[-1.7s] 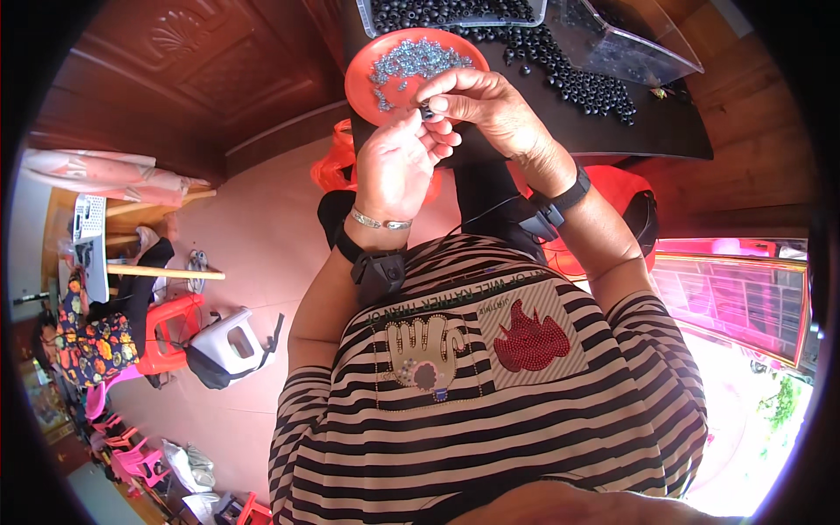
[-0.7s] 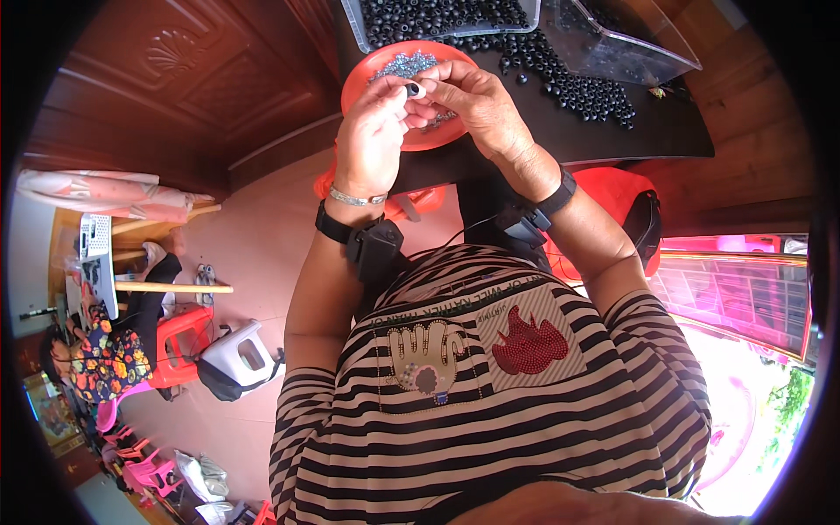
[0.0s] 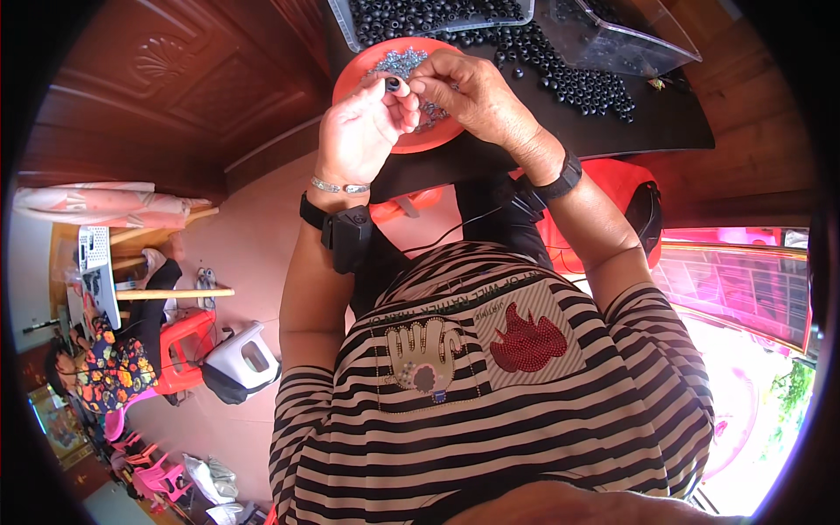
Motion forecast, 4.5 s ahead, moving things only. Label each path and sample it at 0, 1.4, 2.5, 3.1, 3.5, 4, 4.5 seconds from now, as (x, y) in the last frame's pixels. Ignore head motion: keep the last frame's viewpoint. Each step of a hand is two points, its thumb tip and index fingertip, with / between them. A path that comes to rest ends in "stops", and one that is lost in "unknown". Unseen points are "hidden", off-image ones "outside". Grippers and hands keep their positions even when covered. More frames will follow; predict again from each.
black plastic bead: (392, 84) (400, 87) (404, 103) (378, 136) (376, 145) (396, 136) (403, 127)
black plastic bead cap: hidden hidden hidden hidden hidden (457, 67) (429, 116)
left hand: (368, 81)/(397, 86) (384, 86)/(405, 94) (388, 101)/(409, 101) (360, 139)/(386, 137) (359, 148)/(383, 151) (374, 139)/(404, 142) (380, 127)/(412, 134)
right hand: (417, 87)/(415, 82) (422, 91)/(416, 88) (417, 99)/(416, 86) (460, 77)/(452, 66) (500, 51)/(499, 51) (465, 59)/(447, 56) (435, 107)/(424, 108)

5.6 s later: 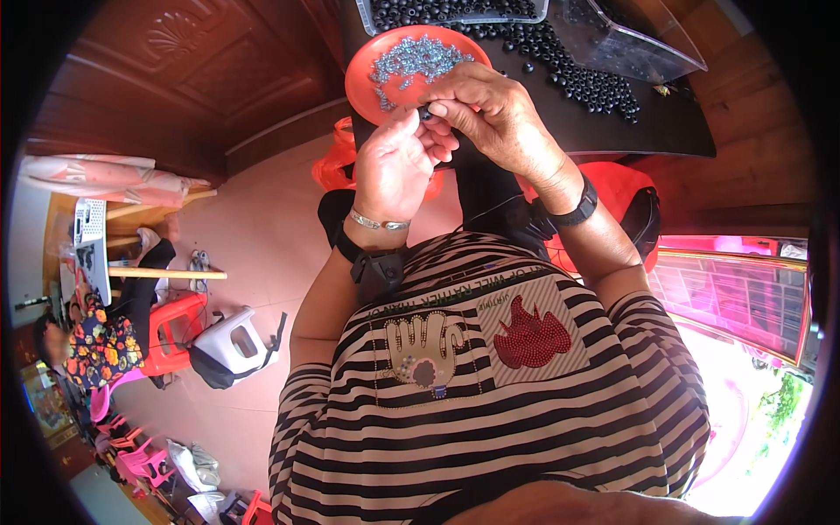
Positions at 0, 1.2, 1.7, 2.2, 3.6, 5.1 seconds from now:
black plastic bead: hidden hidden hidden hidden (498, 75) (413, 127)
left hand: (400, 111)/(432, 112) (411, 116)/(437, 101) (408, 115)/(437, 109) (408, 117)/(435, 109) (415, 122)/(439, 128) (394, 125)/(422, 123)
right hand: (437, 108)/(432, 99) (437, 128)/(433, 96) (437, 122)/(433, 105) (435, 138)/(433, 101) (505, 78)/(501, 66) (435, 136)/(433, 121)

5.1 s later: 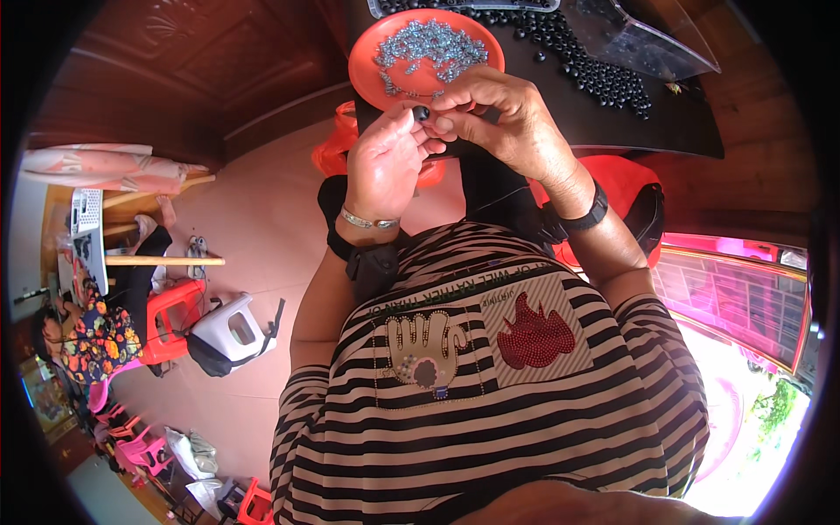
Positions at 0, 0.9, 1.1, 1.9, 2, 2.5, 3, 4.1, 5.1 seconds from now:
black plastic bead: (420, 113) (399, 49) (408, 59) (347, 72) (340, 81) (351, 98) hidden (410, 50) (337, 114)
left hand: (400, 110)/(429, 109) (382, 47)/(405, 55) (390, 57)/(413, 64) (329, 75)/(354, 74) (326, 84)/(348, 86) (336, 99)/(358, 102) (414, 74)/(421, 72) (395, 49)/(410, 48) (328, 116)/(346, 117)
right hand: (444, 124)/(441, 107) (454, 48)/(456, 39) (460, 53)/(462, 42) (424, 68)/(418, 58) (425, 84)/(420, 77) (434, 72)/(434, 66) (431, 50)/(429, 53) (427, 38)/(422, 34) (511, 89)/(512, 68)

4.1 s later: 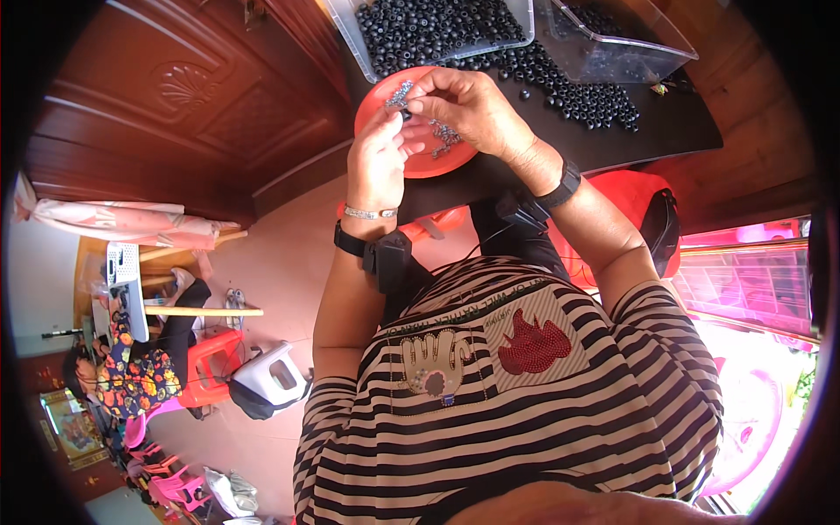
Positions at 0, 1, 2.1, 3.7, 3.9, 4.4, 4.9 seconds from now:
black plastic bead: (404, 114) (350, 181) (354, 188) (420, 132) (423, 130) (414, 139) (415, 145)
black plastic bead cap: hidden hidden hidden hidden hidden (436, 113) (431, 138)
left hand: (391, 115)/(404, 112) (343, 184)/(358, 183) (346, 190)/(362, 188) (400, 132)/(429, 134) (402, 131)/(430, 130) (394, 139)/(422, 137) (394, 143)/(422, 146)
right hand: (415, 103)/(411, 99) (504, 131)/(501, 111) (447, 106)/(446, 101) (446, 96)/(432, 96) (433, 117)/(419, 114) (445, 105)/(428, 102) (439, 137)/(429, 133)

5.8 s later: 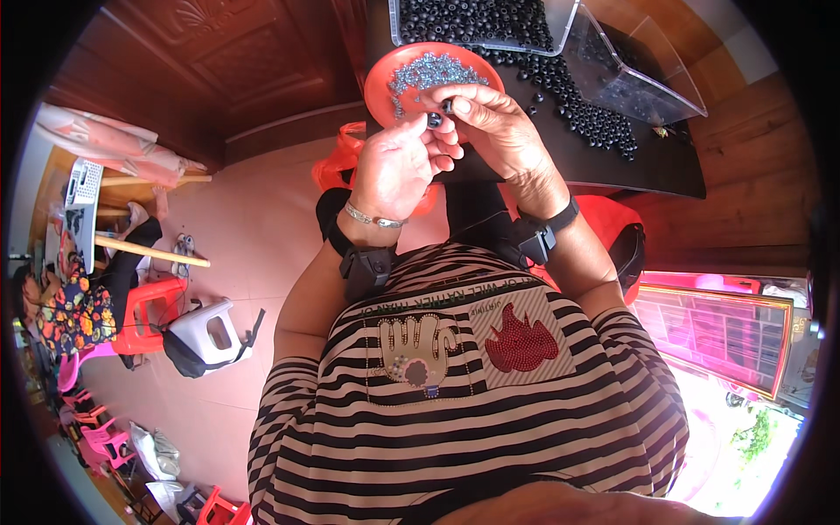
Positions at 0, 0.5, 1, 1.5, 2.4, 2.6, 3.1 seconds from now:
left hand: (413, 113)/(441, 126) (419, 116)/(447, 125) (420, 114)/(449, 126) (416, 115)/(439, 115) (420, 119)/(452, 118) (418, 120)/(452, 116) (426, 135)/(449, 132)
right hand: (465, 104)/(436, 100) (462, 109)/(441, 103) (453, 115)/(442, 103) (441, 132)/(444, 110) (443, 144)/(452, 117) (443, 144)/(452, 117) (445, 154)/(446, 130)

